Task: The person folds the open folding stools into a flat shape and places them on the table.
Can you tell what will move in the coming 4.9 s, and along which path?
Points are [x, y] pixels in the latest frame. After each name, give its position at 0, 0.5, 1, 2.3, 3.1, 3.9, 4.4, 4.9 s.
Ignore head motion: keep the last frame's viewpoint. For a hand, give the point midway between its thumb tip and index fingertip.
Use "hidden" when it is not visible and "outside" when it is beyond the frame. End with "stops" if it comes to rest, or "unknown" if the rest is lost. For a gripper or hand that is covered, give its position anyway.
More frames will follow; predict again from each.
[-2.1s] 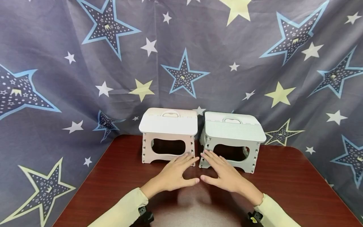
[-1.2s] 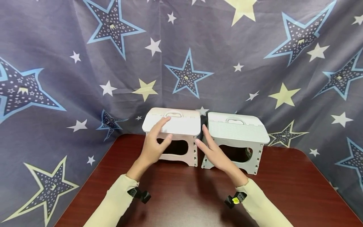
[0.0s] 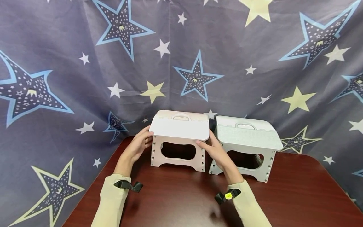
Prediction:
pink folding stool: [179, 139] [179, 138] [179, 139] [175, 139] [175, 140] [169, 142] stops
left hand: [149, 128] [152, 131] [151, 131] [149, 140] [148, 140] [142, 142] [142, 144] [143, 147]
right hand: [196, 133] [197, 133] [195, 134] [194, 143] [193, 144] [187, 146] [188, 147] [189, 149]

